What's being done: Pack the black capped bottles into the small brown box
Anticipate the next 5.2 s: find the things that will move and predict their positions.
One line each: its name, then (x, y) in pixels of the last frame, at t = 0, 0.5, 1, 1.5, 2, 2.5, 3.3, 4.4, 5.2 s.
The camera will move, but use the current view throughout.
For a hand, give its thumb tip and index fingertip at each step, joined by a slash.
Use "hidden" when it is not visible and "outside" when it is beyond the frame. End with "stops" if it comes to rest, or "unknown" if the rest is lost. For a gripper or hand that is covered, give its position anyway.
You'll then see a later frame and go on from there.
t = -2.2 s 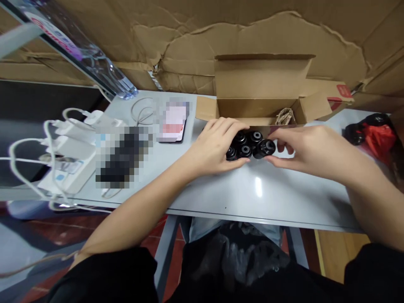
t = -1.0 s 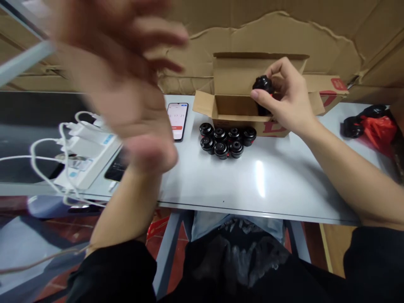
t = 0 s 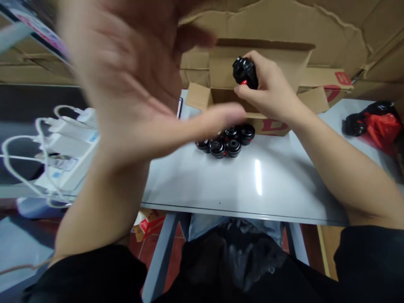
black capped bottle: (246, 73) (239, 88) (240, 92) (239, 93) (236, 94) (240, 99) (239, 78) (233, 87) (232, 91)
left hand: (231, 105)/(202, 11) (215, 102)/(212, 103) (213, 103)/(210, 104) (212, 103)/(210, 104) (212, 104)/(210, 105) (215, 106)/(212, 104) (216, 77)/(211, 78) (240, 91)/(224, 83) (251, 99)/(233, 81)
right hand: (243, 85)/(234, 81) (235, 93)/(229, 85) (235, 101)/(228, 89) (230, 105)/(227, 89) (228, 104)/(226, 94) (227, 112)/(230, 99) (232, 96)/(227, 72) (226, 101)/(228, 78) (226, 100)/(229, 81)

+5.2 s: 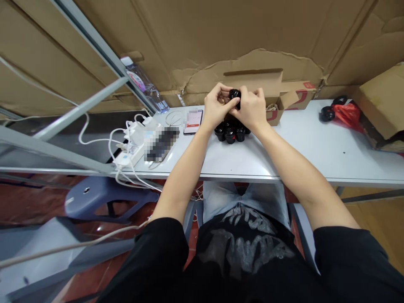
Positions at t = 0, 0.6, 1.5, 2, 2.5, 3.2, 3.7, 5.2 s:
black capped bottle: (235, 98) (227, 95) (228, 104) stops
black capped bottle: (247, 125) (247, 125) (247, 125) (247, 125) (251, 124) (261, 109) (238, 95) (235, 100)
left hand: (246, 97)/(235, 91) (232, 93)/(226, 84) (230, 112)/(227, 104) (216, 96)/(214, 107) (220, 97)/(220, 109) (227, 98)/(226, 109) (231, 102)/(230, 95) (228, 105)/(230, 98)
right hand: (232, 104)/(233, 93) (252, 98)/(247, 89) (265, 106)/(261, 113) (250, 120)/(245, 113) (253, 126)/(247, 121) (256, 107)/(259, 104) (229, 93)/(236, 90) (229, 105)/(235, 96)

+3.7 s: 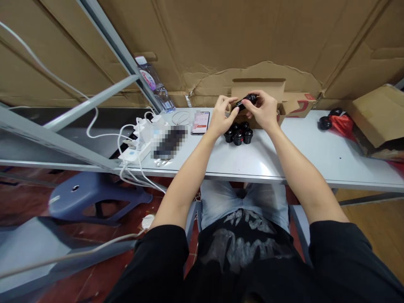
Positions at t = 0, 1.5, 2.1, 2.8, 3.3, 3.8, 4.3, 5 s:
black capped bottle: (247, 101) (245, 105) (244, 105) (240, 99) (235, 109) stops
black capped bottle: (245, 126) (245, 126) (245, 126) (245, 126) (245, 126) (245, 126) (244, 126) (244, 108)
left hand: (241, 107)/(239, 100) (239, 109)/(239, 103) (239, 110)/(239, 102) (237, 102)/(234, 92) (236, 108)/(234, 106) (233, 111)/(229, 115) (234, 108)/(231, 111) (241, 110)/(244, 107)
right hand: (239, 99)/(244, 96) (239, 110)/(244, 101) (241, 107)/(243, 101) unknown

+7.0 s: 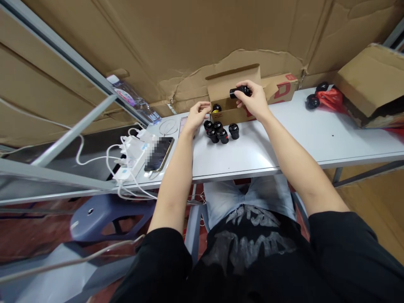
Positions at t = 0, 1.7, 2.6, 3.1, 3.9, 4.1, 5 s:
black capped bottle: (240, 92) (236, 95) (237, 94) (236, 94) (234, 94) (234, 98) (230, 101)
left hand: (210, 109)/(210, 105) (209, 100)/(209, 105) (210, 107)/(214, 106) (211, 108)/(214, 106) (212, 107)/(215, 107) stops

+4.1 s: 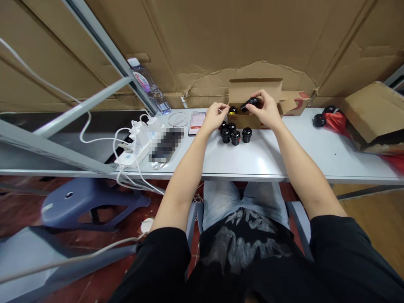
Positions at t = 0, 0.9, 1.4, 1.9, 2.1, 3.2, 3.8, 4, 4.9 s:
black capped bottle: (251, 104) (243, 106) (242, 109) (241, 110) (239, 110) hidden hidden hidden hidden
black capped bottle: (223, 126) (223, 126) (223, 126) (223, 126) (222, 125) (255, 99) (253, 101) stops
left hand: (227, 108)/(229, 109) (229, 108)/(232, 109) (227, 109)/(230, 109) (226, 119)/(218, 117) (227, 128)/(221, 124) (198, 77)/(207, 97) (221, 99)/(220, 110) (225, 102)/(222, 112) (228, 104)/(224, 113)
right hand: (245, 104)/(248, 93) (244, 113)/(240, 107) (242, 112)/(238, 110) (245, 108)/(239, 110) (244, 105)/(240, 110) (248, 104)/(249, 93) (245, 103)/(248, 95) (246, 105)/(248, 98) (242, 104)/(247, 94)

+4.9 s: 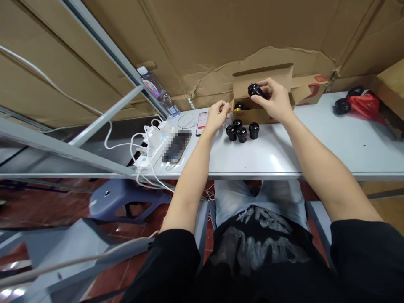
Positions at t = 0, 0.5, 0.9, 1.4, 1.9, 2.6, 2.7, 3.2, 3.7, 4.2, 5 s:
black capped bottle: (257, 91) (257, 91) (256, 94) (258, 92) (256, 90) (247, 104) stops
black capped bottle: (237, 125) (237, 125) (237, 125) (237, 125) (237, 125) (237, 125) (237, 125) (236, 124) (238, 98) (255, 84) (265, 88)
left hand: (232, 100)/(229, 110) (232, 100)/(229, 110) (229, 102)/(228, 109) (231, 100)/(230, 109) (234, 103)/(233, 109) (239, 113)/(234, 110) (240, 117)/(233, 113) (241, 124)/(233, 120) (233, 93)/(225, 95) (231, 90)/(231, 96) (242, 104)/(238, 112)
right hand: (247, 98)/(252, 86) (248, 97)/(251, 84) (250, 98)/(250, 86) (251, 97)/(250, 86) (253, 97)/(256, 84) (254, 104)/(248, 99) (253, 103)/(248, 98) (253, 96)/(249, 95) (230, 103)/(228, 96) (244, 89)/(248, 81) (252, 95)/(258, 85)

